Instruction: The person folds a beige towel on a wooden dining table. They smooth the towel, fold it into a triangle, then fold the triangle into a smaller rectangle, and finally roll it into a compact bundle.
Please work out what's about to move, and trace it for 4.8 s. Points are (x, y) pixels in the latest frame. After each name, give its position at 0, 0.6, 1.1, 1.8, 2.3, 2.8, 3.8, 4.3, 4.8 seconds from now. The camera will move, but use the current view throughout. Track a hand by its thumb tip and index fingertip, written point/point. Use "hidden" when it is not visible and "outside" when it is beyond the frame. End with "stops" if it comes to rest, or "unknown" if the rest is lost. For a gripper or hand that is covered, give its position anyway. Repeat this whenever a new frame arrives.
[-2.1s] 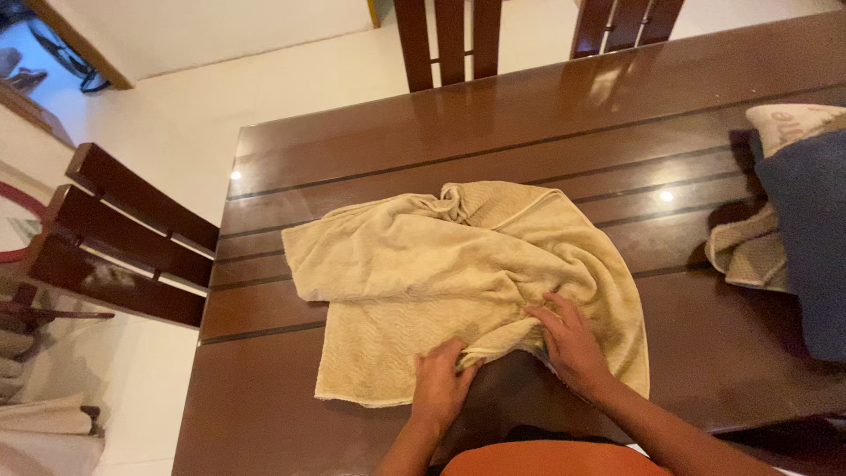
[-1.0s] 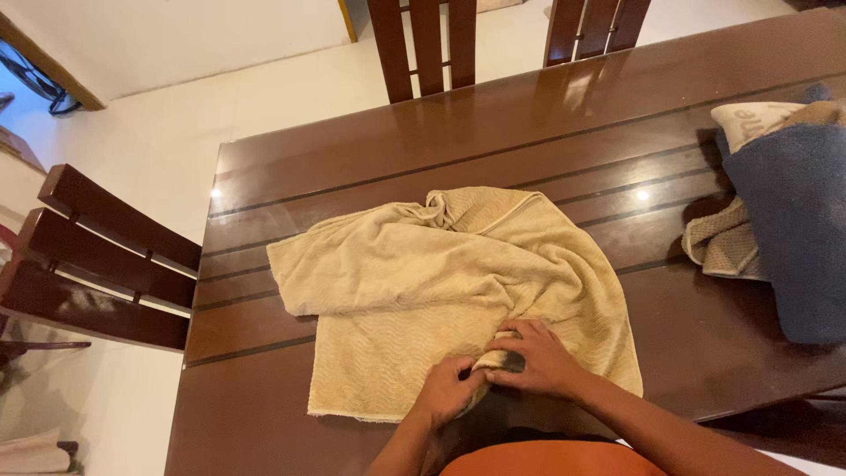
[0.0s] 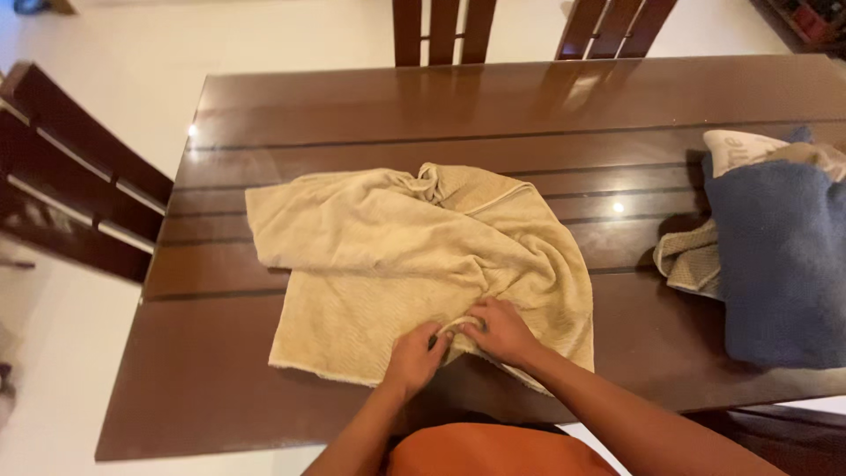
beige towel: (423, 270) (436, 263) (423, 256) (412, 244) (414, 245) (430, 259) stops
left hand: (448, 333)/(445, 334) (454, 325)/(451, 314) (424, 335)/(393, 323) (447, 247)/(453, 236) (438, 263)/(443, 261) (334, 292)/(330, 267) (481, 303)/(459, 274) (426, 259)/(437, 264) (450, 299)/(430, 282)
right hand: (464, 329)/(466, 320) (470, 323)/(458, 311) (475, 259)/(465, 261) (484, 229)/(474, 218) (502, 220)/(493, 211) (566, 194)/(560, 188) (501, 265)/(483, 258) (487, 312)/(476, 260) (492, 262)/(472, 252)

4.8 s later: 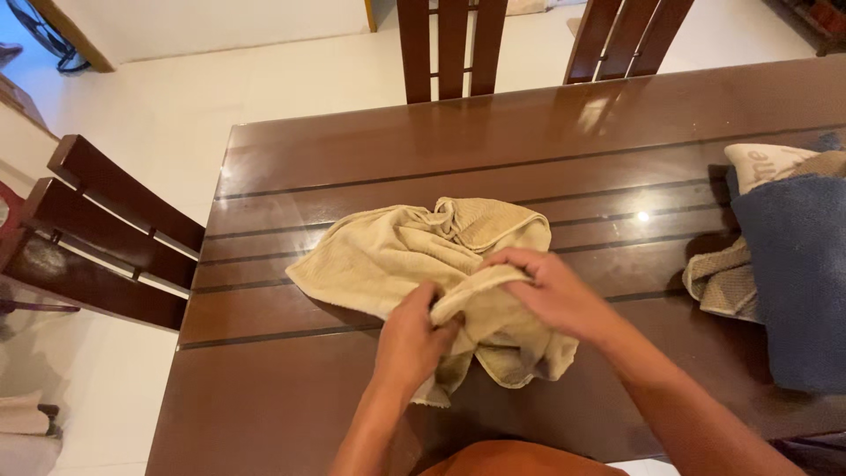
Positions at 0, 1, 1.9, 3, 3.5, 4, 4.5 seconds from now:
beige towel: (436, 280) (479, 280) (512, 271) (461, 285) (461, 289) (495, 277) (494, 279)
left hand: (459, 319)/(439, 302) (348, 316)/(332, 289) (334, 341)/(331, 320) (466, 377)/(489, 337) (500, 370)/(520, 329) (493, 378)/(511, 335) (366, 329)/(370, 290)
right hand: (499, 283)/(480, 273) (636, 246)/(632, 226) (744, 201)/(706, 171) (542, 346)/(511, 358) (499, 281)/(487, 295) (570, 229)/(557, 225) (619, 221)/(607, 219)

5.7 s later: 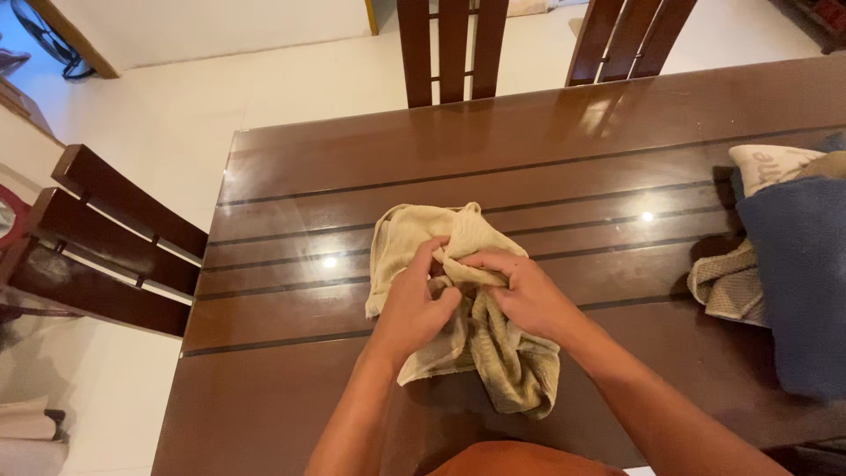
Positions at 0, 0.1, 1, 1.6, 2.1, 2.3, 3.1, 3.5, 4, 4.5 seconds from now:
beige towel: (460, 299) (460, 301) (464, 300) (467, 299) (472, 298) (470, 301) (475, 306) (480, 304) (484, 303) (517, 308)
left hand: (455, 288)/(448, 238) (460, 283)/(448, 235) (483, 292)/(477, 276) (469, 254)/(470, 240) (471, 283)/(487, 251) (476, 264)/(488, 240) (515, 280)/(516, 258) (515, 247)/(521, 252) (532, 254)/(527, 258) (541, 303)/(549, 292)
right hand: (487, 289)/(458, 264) (491, 296)/(464, 267) (488, 267)/(474, 264) (496, 235)/(489, 243) (506, 223)/(495, 224) (494, 243)/(478, 234) (525, 244)/(507, 239) (529, 258)/(529, 222) (544, 242)/(535, 238) (632, 212)/(607, 211)

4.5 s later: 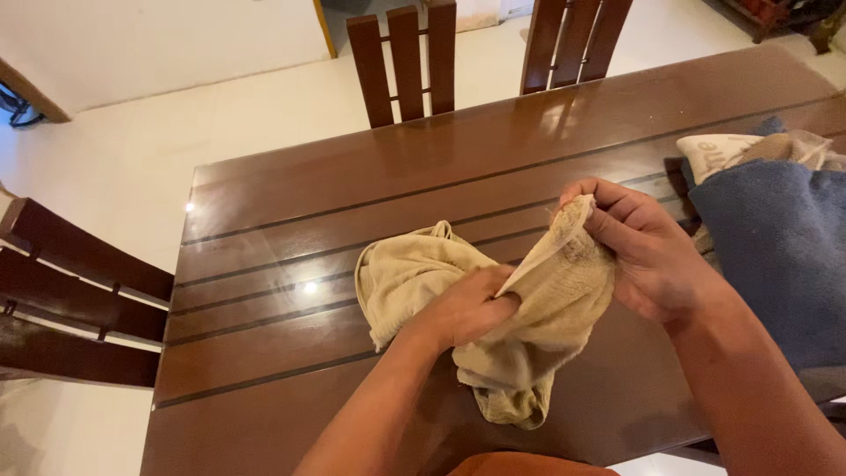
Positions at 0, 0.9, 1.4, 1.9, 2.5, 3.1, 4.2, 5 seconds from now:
beige towel: (489, 308) (457, 291) (343, 334) (408, 349) (465, 326) (464, 320) (413, 279) (397, 317)
left hand: (513, 300)/(520, 289) (422, 258)/(434, 237) (329, 268)/(338, 272) (488, 283)/(462, 264) (494, 326)/(487, 317) (498, 310)/(473, 281) (276, 223)/(268, 201) (368, 382)/(368, 361)
right hand: (586, 205)/(563, 206) (468, 321)/(467, 248) (396, 306)/(380, 253) (504, 277)/(488, 252) (521, 263)/(501, 231) (529, 218)/(519, 203) (522, 213)/(514, 188) (535, 272)/(519, 266)

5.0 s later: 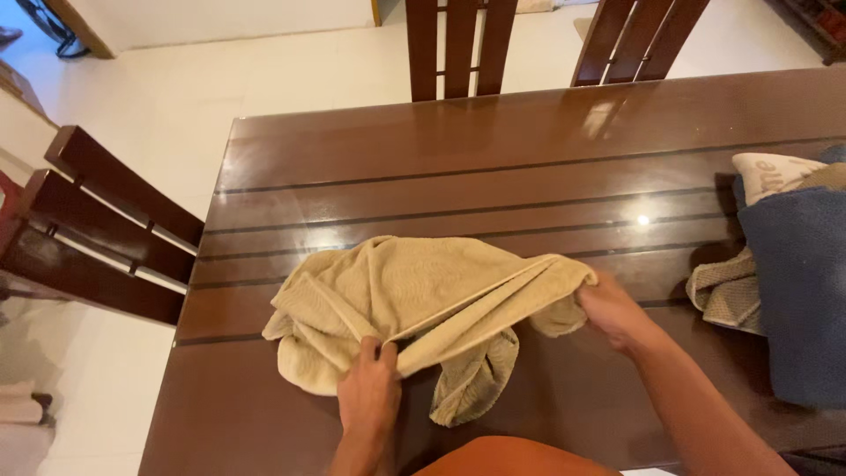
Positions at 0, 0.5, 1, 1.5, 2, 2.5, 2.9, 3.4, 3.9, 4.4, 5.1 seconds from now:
beige towel: (420, 311) (420, 304) (408, 319) (404, 322) (418, 327) (410, 302) (398, 294) (369, 287) (428, 356) (416, 292) (405, 257)
left hand: (389, 373)/(389, 352) (356, 340)/(346, 311) (414, 326)/(374, 305) (477, 293)/(451, 281) (459, 279)/(458, 267) (400, 248)/(397, 244) (409, 233)/(400, 227) (242, 273)/(240, 254) (357, 389)/(366, 400) (380, 281)/(402, 280) (269, 308)/(285, 303)
right hand: (566, 276)/(549, 269) (562, 245)/(550, 248) (505, 285)/(489, 283) (494, 277)/(463, 264) (486, 297)/(478, 265) (466, 330)/(494, 267) (472, 311)/(484, 268) (571, 266)/(550, 248) (590, 381)/(590, 358) (516, 260)/(504, 246) (494, 351)/(485, 315)

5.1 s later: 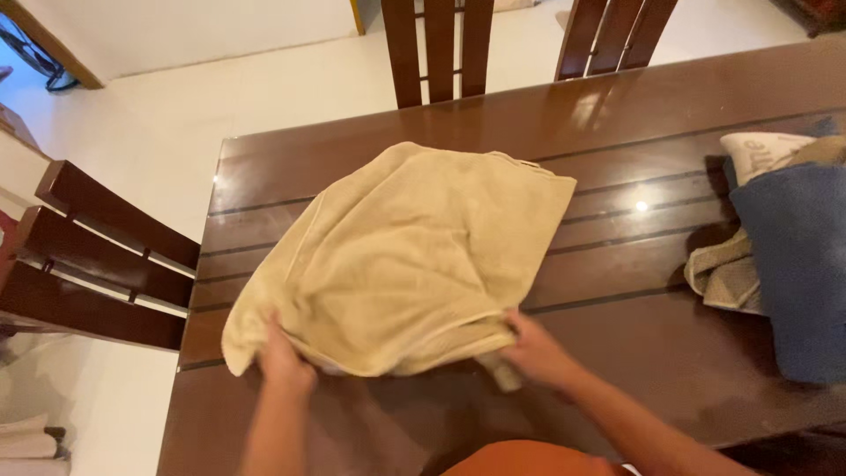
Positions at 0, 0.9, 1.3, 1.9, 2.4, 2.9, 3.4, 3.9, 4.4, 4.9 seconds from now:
beige towel: (403, 258) (407, 263) (411, 250) (420, 263) (422, 274) (405, 284) (405, 295) (400, 298) (380, 309) (388, 322)
left hand: (272, 308)/(289, 304) (438, 389)/(427, 388) (451, 386)/(442, 372) (537, 408)/(535, 415) (324, 339)/(291, 332) (275, 323)/(269, 328) (237, 359)/(221, 351) (219, 358)/(220, 363) (157, 384)/(143, 377) (310, 398)/(292, 397)
right hand: (491, 349)/(483, 314) (552, 233)/(563, 221) (543, 206)/(548, 199) (555, 204)/(559, 192) (475, 396)/(481, 361) (393, 395)/(401, 366) (470, 410)/(485, 394) (531, 442)/(548, 430) (548, 385)/(546, 375) (499, 319)/(486, 327)

